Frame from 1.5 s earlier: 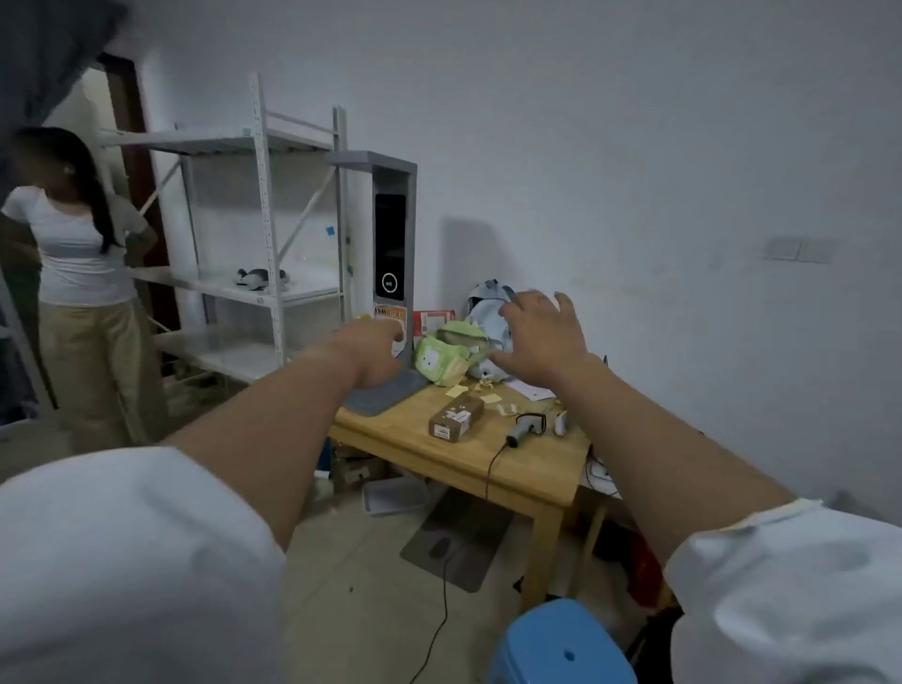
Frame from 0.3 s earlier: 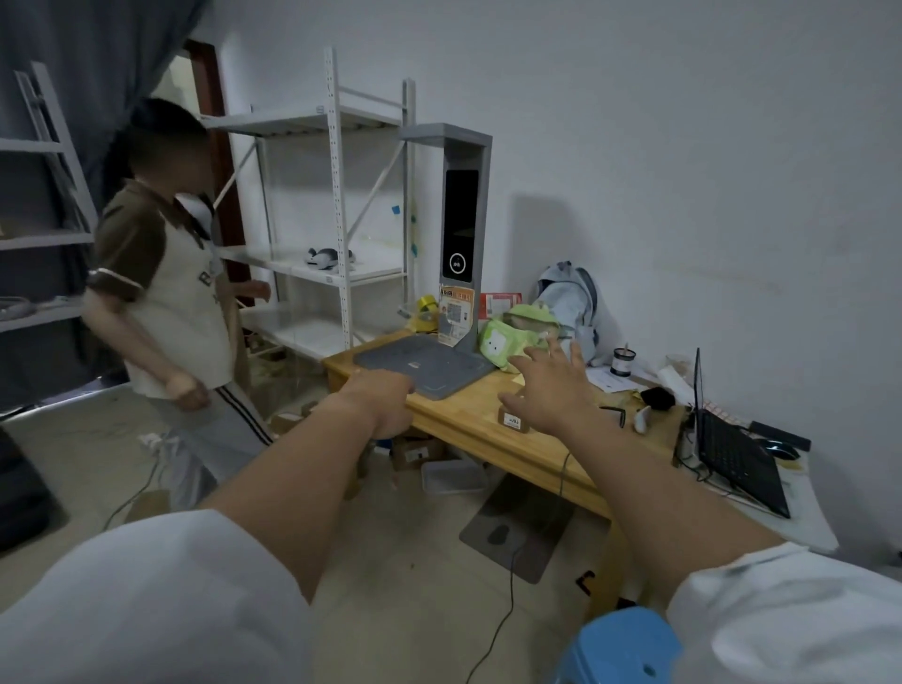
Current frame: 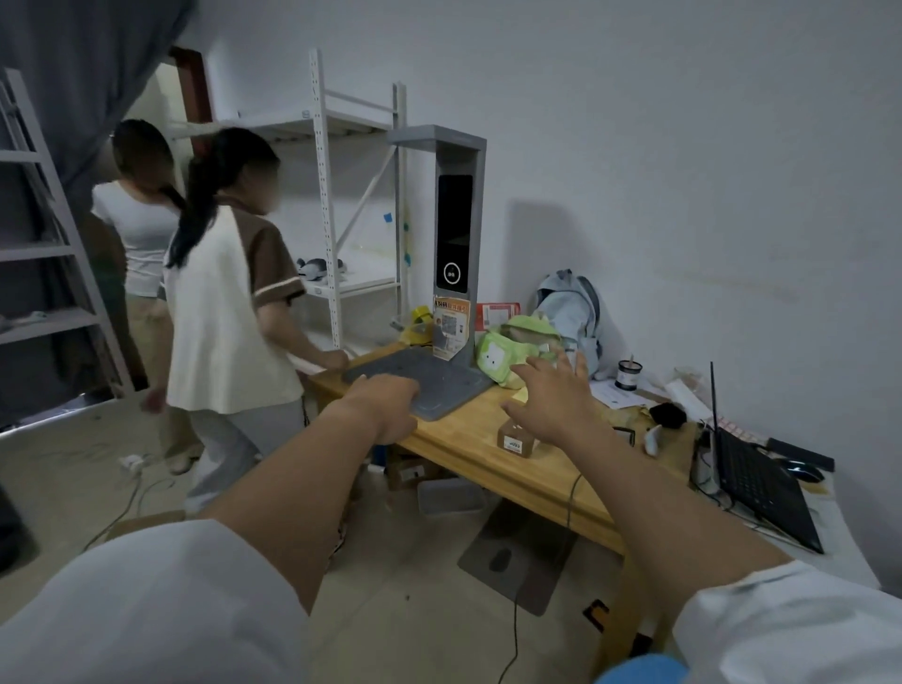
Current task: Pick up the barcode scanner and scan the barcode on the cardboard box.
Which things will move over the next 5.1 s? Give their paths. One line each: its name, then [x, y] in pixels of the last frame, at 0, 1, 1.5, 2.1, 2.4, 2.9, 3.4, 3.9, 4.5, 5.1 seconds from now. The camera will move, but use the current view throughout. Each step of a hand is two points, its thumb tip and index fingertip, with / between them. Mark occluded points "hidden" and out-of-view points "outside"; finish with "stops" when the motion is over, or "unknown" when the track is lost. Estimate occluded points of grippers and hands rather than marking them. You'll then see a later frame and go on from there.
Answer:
grey barcode scanner: [624, 434] [624, 434] [624, 434] [624, 434] [624, 434] [624, 434] [624, 434] [606, 451] [598, 410] [559, 392]
left hand: [405, 416]/[415, 401] [455, 315]/[456, 312] [470, 308]/[473, 300] [522, 302]/[526, 299] [550, 300]/[553, 296] [566, 318]/[570, 318] [542, 378]/[544, 378] [519, 413]/[519, 411] stops
right hand: [501, 399]/[511, 365] [520, 332]/[523, 310] [524, 329]/[534, 313] [566, 307]/[573, 296] [582, 305]/[587, 297] [596, 326]/[601, 323] [606, 407]/[613, 411] [600, 439]/[612, 453] [586, 405]/[589, 411] [557, 396]/[561, 396]

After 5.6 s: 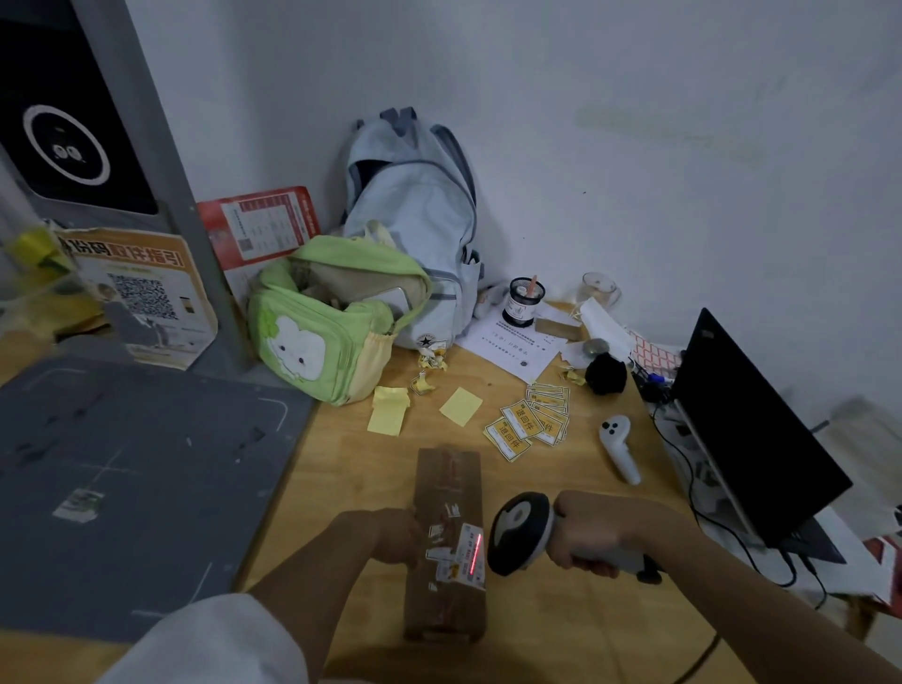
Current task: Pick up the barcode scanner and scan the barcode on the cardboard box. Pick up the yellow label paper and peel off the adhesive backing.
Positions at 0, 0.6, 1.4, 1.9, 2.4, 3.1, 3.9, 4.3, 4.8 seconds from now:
grey barcode scanner: [555, 539] [573, 531] [562, 582] [556, 569] stops
long brown cardboard box: [447, 543] [447, 542] [448, 541] [456, 507] stops
yellow printed label sticker: [521, 420] [521, 420] [521, 420] [521, 420] [521, 420] [521, 420] [521, 420] [529, 423] [528, 387]
left hand: [422, 553]/[428, 534] [420, 556]/[427, 533] [422, 559]/[427, 535] [435, 357]/[437, 351] [444, 243]/[453, 228] [485, 303]/[469, 321] [503, 393]/[506, 394] [512, 429]/[517, 425] [526, 365]/[526, 359]
right hand: [566, 565]/[580, 546] [557, 533]/[558, 536] [549, 573]/[569, 569] [546, 332]/[549, 323] [554, 272]/[552, 248] [572, 343]/[572, 329] [551, 411]/[547, 414] [542, 430]/[542, 436] [545, 387]/[544, 392]

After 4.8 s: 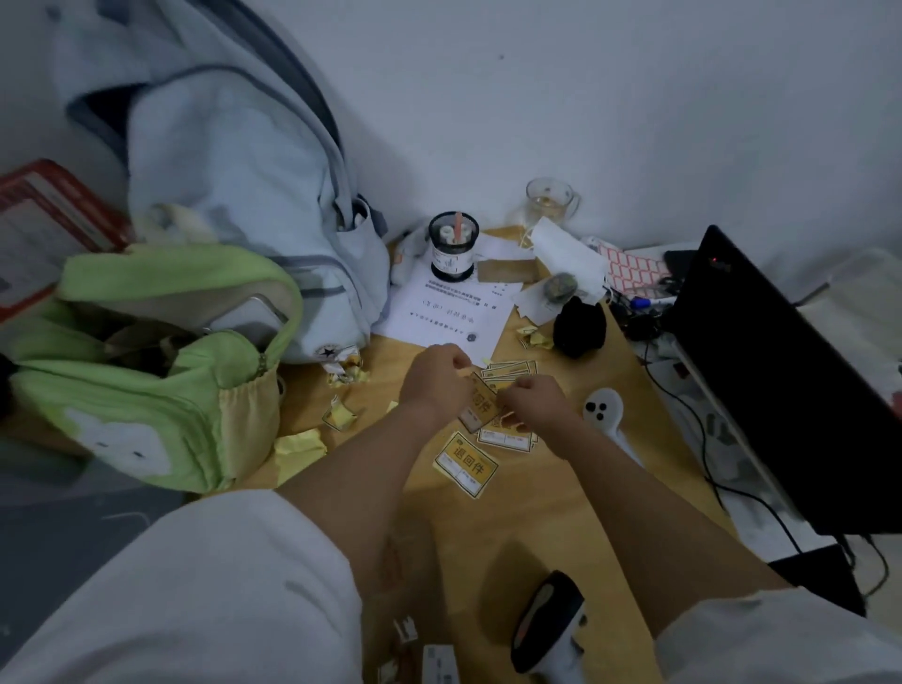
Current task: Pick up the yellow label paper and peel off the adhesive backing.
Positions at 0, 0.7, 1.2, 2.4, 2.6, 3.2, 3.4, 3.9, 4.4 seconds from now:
yellow printed label sticker: [478, 403] [392, 380] [210, 324] outside outside [113, 113] [174, 198] [65, 137] [149, 149]
left hand: [468, 375]/[467, 361] [353, 374]/[352, 374] [114, 344]/[94, 316] unknown
right hand: [501, 400]/[501, 408] [434, 373]/[442, 369] [282, 289]/[251, 314] unknown

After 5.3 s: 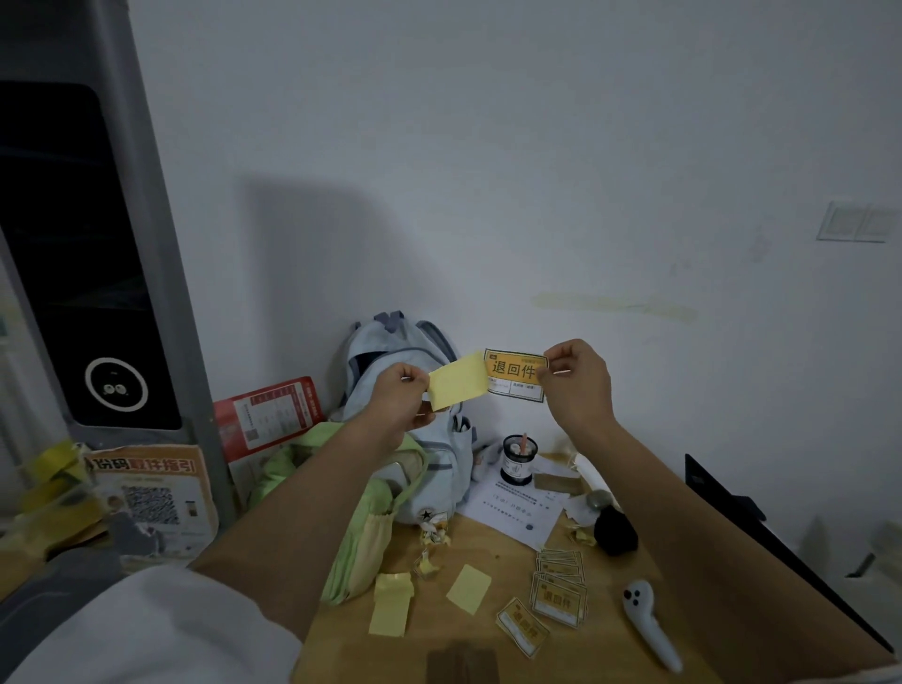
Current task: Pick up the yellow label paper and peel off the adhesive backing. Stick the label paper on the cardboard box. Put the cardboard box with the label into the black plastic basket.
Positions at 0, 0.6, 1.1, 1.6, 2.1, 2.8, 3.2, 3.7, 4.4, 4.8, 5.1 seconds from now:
long brown cardboard box: [462, 666] [462, 666] [462, 666] [462, 666] [462, 666] [462, 666] [462, 666] outside [501, 599] [573, 530] [620, 486]
yellow printed label sticker: [514, 375] [499, 396] [461, 484] [456, 557] [453, 574] outside outside outside [502, 563] [554, 478] [594, 436]
pale yellow backing paper: [457, 381] [404, 432] [409, 534] [394, 582] [389, 584] [389, 584] [389, 584] [389, 584] [389, 584] hidden hidden
left hand: [421, 375]/[424, 377] [388, 437]/[388, 431] [388, 538]/[390, 530] [388, 584]/[386, 577] [432, 578]/[426, 576] outside outside outside [476, 569]/[472, 546] [539, 491]/[534, 461] [567, 445]/[571, 421]
right hand: [541, 367]/[544, 358] [525, 398]/[525, 383] [479, 501]/[486, 474] [473, 566]/[477, 543] [468, 583]/[467, 552] outside/[484, 669] outside outside [532, 541]/[538, 554] [596, 463]/[586, 474] [643, 425]/[637, 418]

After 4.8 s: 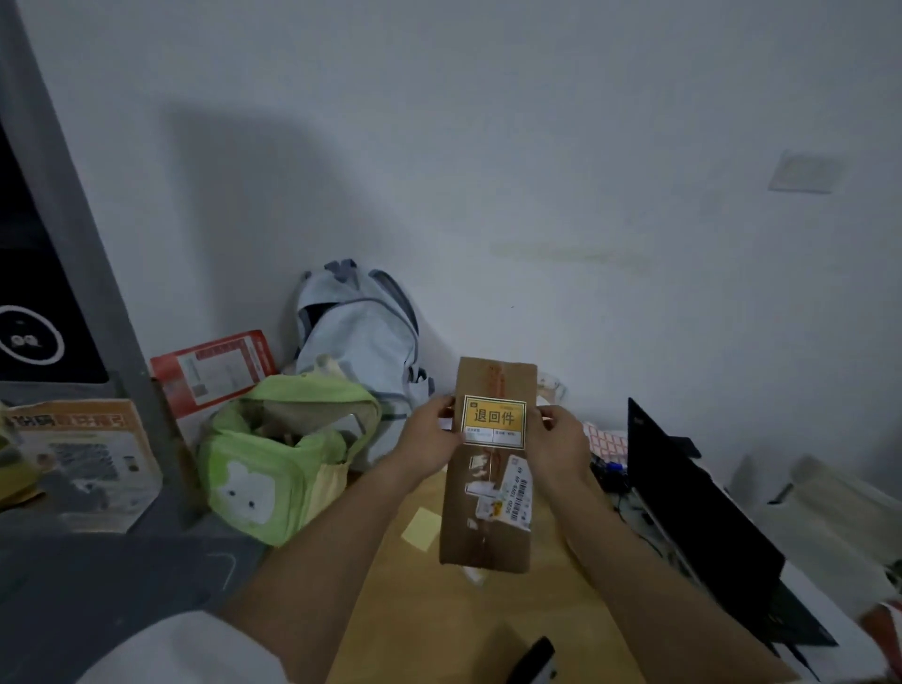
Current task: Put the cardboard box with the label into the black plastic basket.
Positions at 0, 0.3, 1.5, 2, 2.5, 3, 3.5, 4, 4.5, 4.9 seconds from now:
long brown cardboard box: [489, 464] [535, 421] hidden hidden hidden hidden hidden hidden hidden hidden
yellow printed label sticker: [493, 422] [531, 379] hidden hidden hidden hidden hidden hidden hidden hidden
left hand: [477, 433]/[474, 406] [504, 389]/[510, 366] unknown
right hand: [534, 406]/[525, 417] [576, 367]/[573, 362] unknown

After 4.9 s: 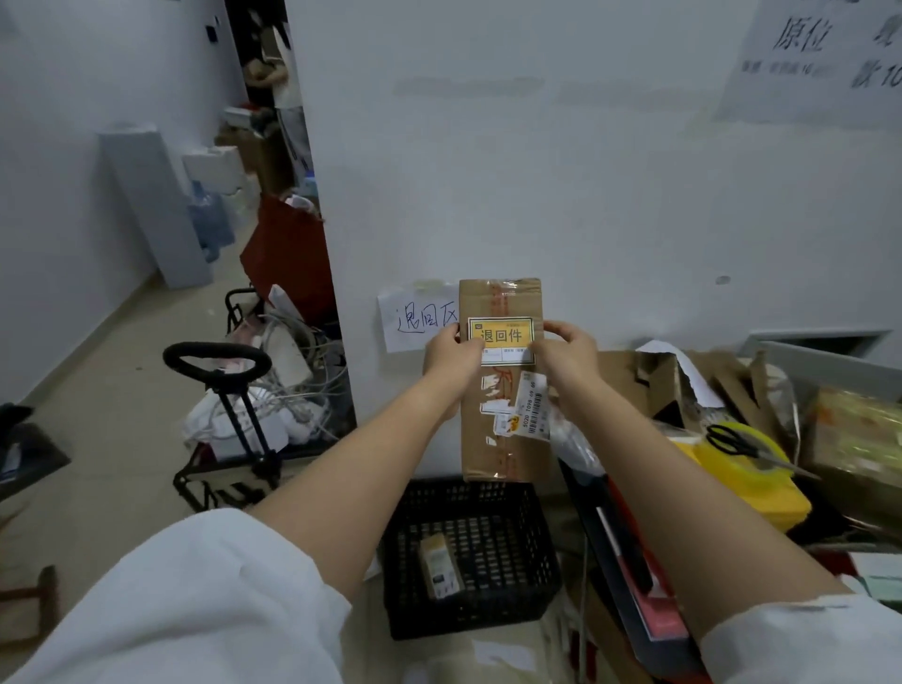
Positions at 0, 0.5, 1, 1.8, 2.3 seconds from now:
long brown cardboard box: [503, 381] [465, 349] [440, 401] [441, 505] [446, 529]
yellow printed label sticker: [500, 340] [463, 323] [438, 379] [441, 493] [443, 518]
left hand: [477, 344]/[487, 332] [448, 326]/[456, 317] [428, 383]/[434, 372] [432, 493]/[432, 486] [438, 522]/[440, 525]
right hand: [531, 345]/[530, 322] [482, 321]/[487, 309] [448, 382]/[451, 370] [448, 494]/[455, 491] [447, 517]/[446, 521]

